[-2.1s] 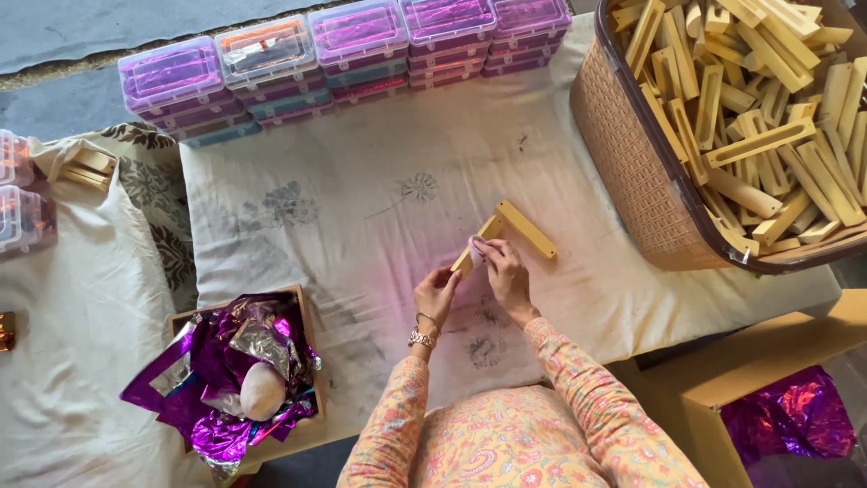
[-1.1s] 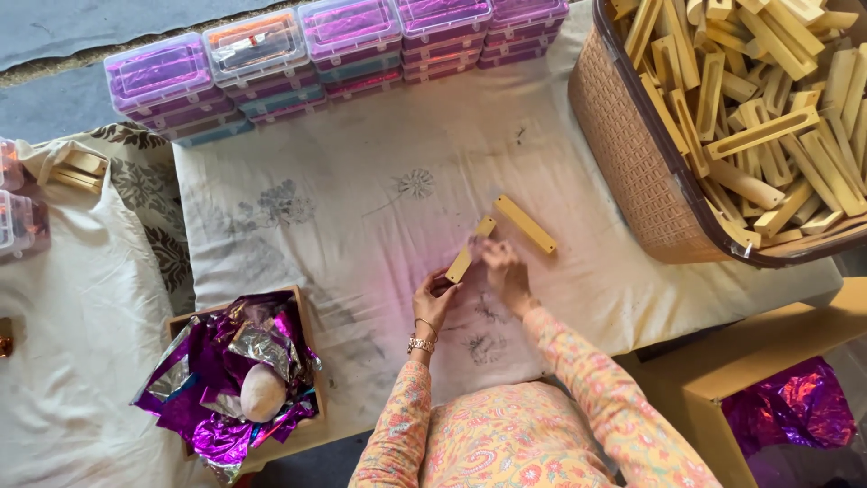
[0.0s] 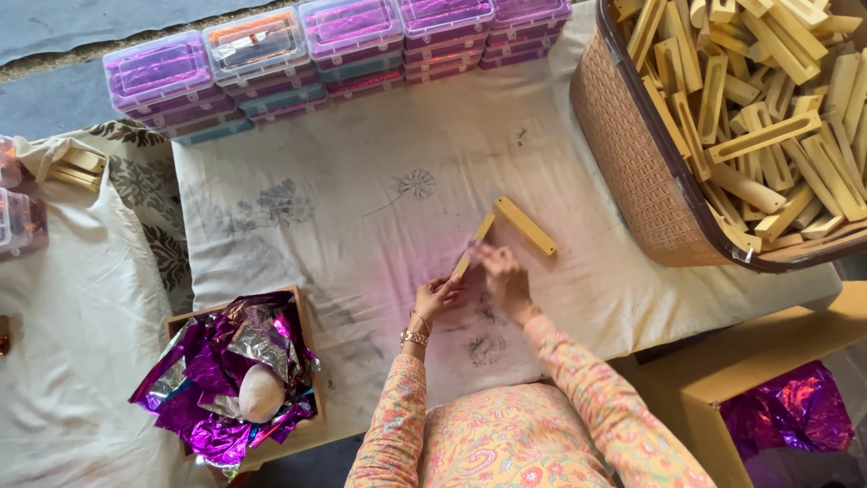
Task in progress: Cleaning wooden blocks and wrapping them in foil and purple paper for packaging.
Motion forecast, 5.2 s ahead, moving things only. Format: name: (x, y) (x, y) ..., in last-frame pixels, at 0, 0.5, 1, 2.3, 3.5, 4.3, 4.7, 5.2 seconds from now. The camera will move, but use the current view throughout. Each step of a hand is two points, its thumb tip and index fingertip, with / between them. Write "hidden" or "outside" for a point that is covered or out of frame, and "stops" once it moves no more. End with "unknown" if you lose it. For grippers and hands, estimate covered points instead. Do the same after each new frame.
small pink cloth: (475, 251) (461, 266) (482, 235) (481, 221) (451, 264) (449, 269) (463, 262) (488, 230)
left hand: (454, 277)/(459, 277) (453, 275)/(457, 273) (454, 275)/(457, 273) (450, 273)/(457, 276) (439, 269)/(455, 280) stops
right hand: (491, 265)/(473, 249) (477, 284)/(458, 267) (495, 246)/(482, 234) (493, 231)/(476, 217) (462, 277)/(445, 264) (463, 283)/(448, 266) (474, 274)/(456, 254) (489, 246)/(477, 229)

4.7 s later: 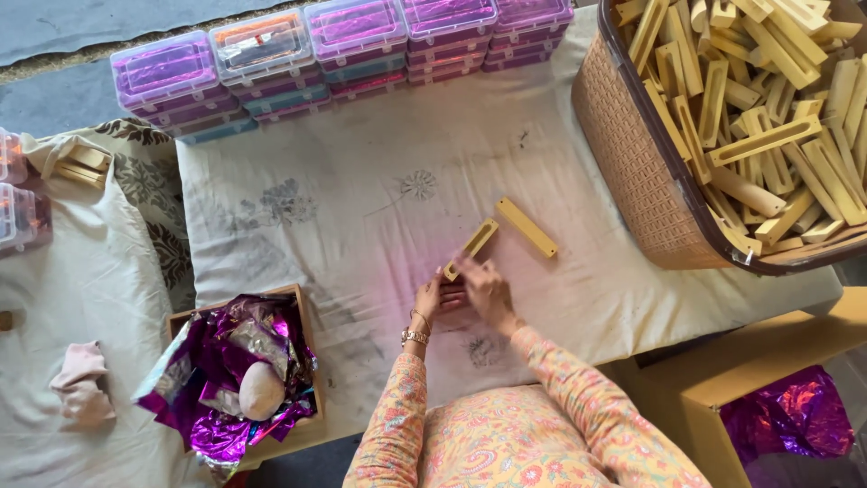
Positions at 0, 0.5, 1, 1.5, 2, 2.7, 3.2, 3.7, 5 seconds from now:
small pink cloth: (463, 263) (488, 232) (485, 238) (459, 259) (452, 270) (488, 224) (483, 242) (496, 226) (500, 228)
left hand: (438, 267)/(453, 280) (439, 267)/(455, 281) (440, 268)/(457, 283) (436, 268)/(454, 280) (437, 269)/(453, 280) (449, 279)/(436, 282) (453, 276)/(451, 267) (453, 275)/(453, 270) (450, 275)/(453, 274)
right hand: (474, 276)/(457, 255) (489, 248)/(478, 231) (496, 250)/(478, 233) (469, 272)/(451, 255) (465, 284)/(446, 264) (490, 238)/(481, 222) (487, 254)/(477, 239) (497, 243)/(488, 224) (501, 239)/(491, 222)

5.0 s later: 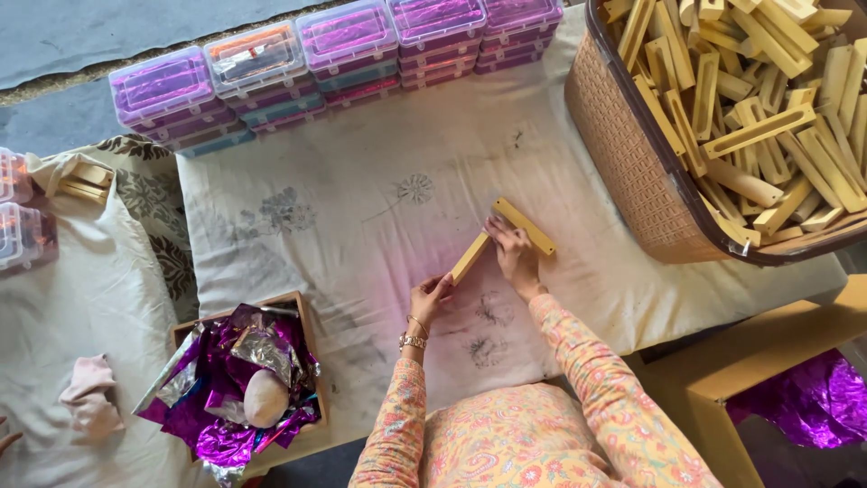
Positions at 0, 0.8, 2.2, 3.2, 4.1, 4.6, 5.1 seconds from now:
wooden block with two holes: (524, 226) (524, 226) (520, 224) (461, 256) stops
small pink cloth: (493, 226) (478, 240) (572, 199) stops
left hand: (447, 275)/(450, 274) (436, 268)/(448, 278) (446, 280)/(437, 262) (441, 278)/(430, 244) (437, 274)/(427, 244) (429, 292)/(398, 261) (442, 289)/(404, 260)
right hand: (495, 238)/(484, 221) (486, 259)/(469, 238) (532, 242)/(537, 219) (491, 257)/(479, 237) (490, 254)/(481, 238) (496, 274)/(504, 224) (496, 274)/(502, 237)

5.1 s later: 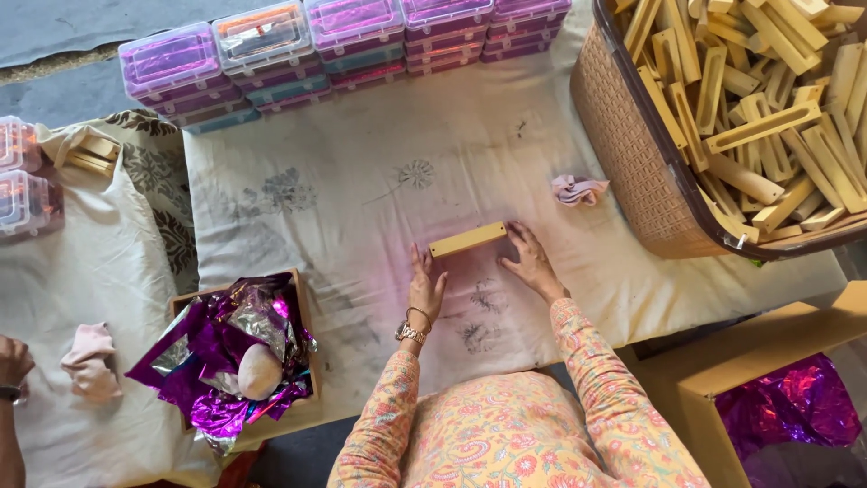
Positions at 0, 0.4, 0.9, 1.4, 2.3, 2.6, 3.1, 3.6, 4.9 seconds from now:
white oval stone: (259, 371) (259, 371) (259, 371) (259, 371) (249, 350) (228, 360) (223, 358) (266, 332) (251, 346)
silver and purple foil sheet: (260, 323) (260, 323) (260, 323) (260, 323) (260, 323) (263, 312) (248, 314) (259, 294) (464, 299)
left hand: (445, 273)/(408, 242) (449, 279)/(410, 248) (437, 328)/(436, 308) (318, 341)/(315, 330) (277, 348)/(229, 341) (241, 355)/(215, 351) (240, 353)/(211, 350) (290, 332)/(245, 323) (440, 285)/(426, 263)
right hand: (500, 260)/(507, 224) (498, 261)/(506, 222) (494, 255)/(506, 216) (514, 250)/(541, 218) (268, 326)/(259, 313) (267, 340)/(259, 323) (275, 314)/(277, 308) (290, 290)/(289, 288) (469, 260)/(464, 260)

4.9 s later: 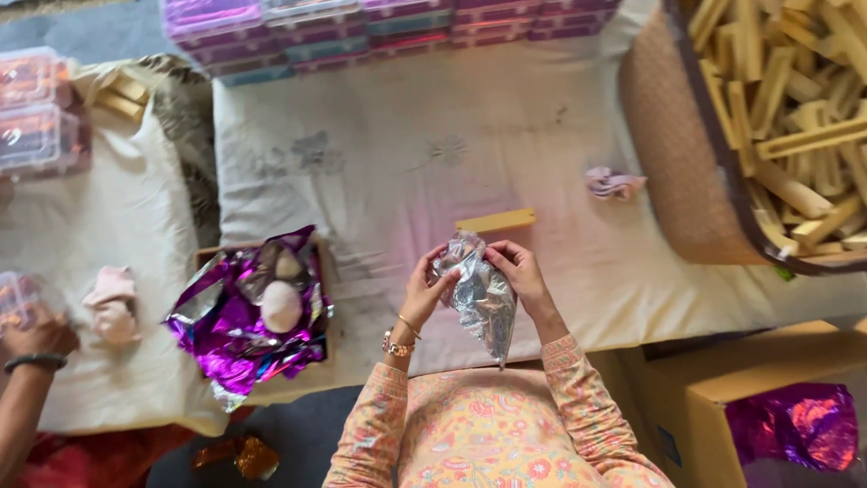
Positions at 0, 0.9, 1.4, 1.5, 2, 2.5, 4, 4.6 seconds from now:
grooved wooden block: (496, 228) (496, 228) (496, 228) (496, 228) (496, 228) (496, 228) (504, 237) (466, 259)
wooden block with two holes: (496, 220) (496, 220) (496, 220) (496, 220) (496, 220) (496, 220) (505, 231) (467, 251)
silver and purple foil sheet: (478, 290) (474, 300) (460, 286) (459, 299) (453, 312) (441, 287) (424, 258) (456, 232)
left hand: (456, 271)/(446, 246) (449, 275)/(435, 273) (408, 269)/(410, 264) (400, 266)/(402, 259) (420, 256)/(418, 252) (390, 241)/(391, 234) (440, 284)/(421, 248) (459, 270)/(460, 226)
right hand: (490, 252)/(485, 250) (494, 275)/(501, 271) (494, 256)/(492, 245) (486, 259)/(482, 245) (453, 276)/(455, 274) (488, 270)/(485, 264) (513, 245)/(513, 226) (481, 266)/(479, 242)

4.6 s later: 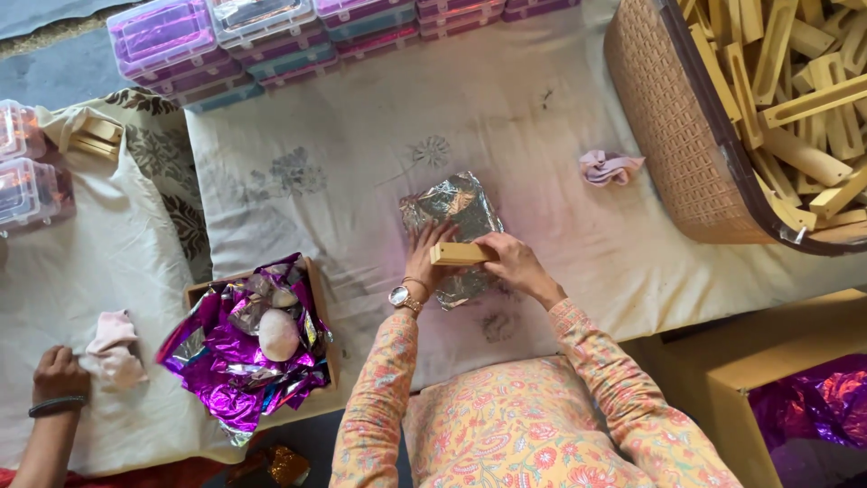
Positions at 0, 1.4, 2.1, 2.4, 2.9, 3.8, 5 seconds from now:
silver and purple foil sheet: (454, 233) (450, 223) (450, 223) (450, 223) (450, 223) (451, 218) (448, 216)
left hand: (464, 270)/(456, 227) (452, 279)/(442, 248) (443, 270)/(430, 250) (442, 278)/(431, 254) (444, 275)/(431, 248) (457, 275)/(451, 273) (447, 253)/(447, 245)
right hand: (484, 264)/(478, 240) (489, 264)/(479, 238) (483, 266)/(479, 239) (487, 262)/(480, 237) (492, 259)/(481, 235) (484, 274)/(480, 231) (484, 244)/(479, 229)

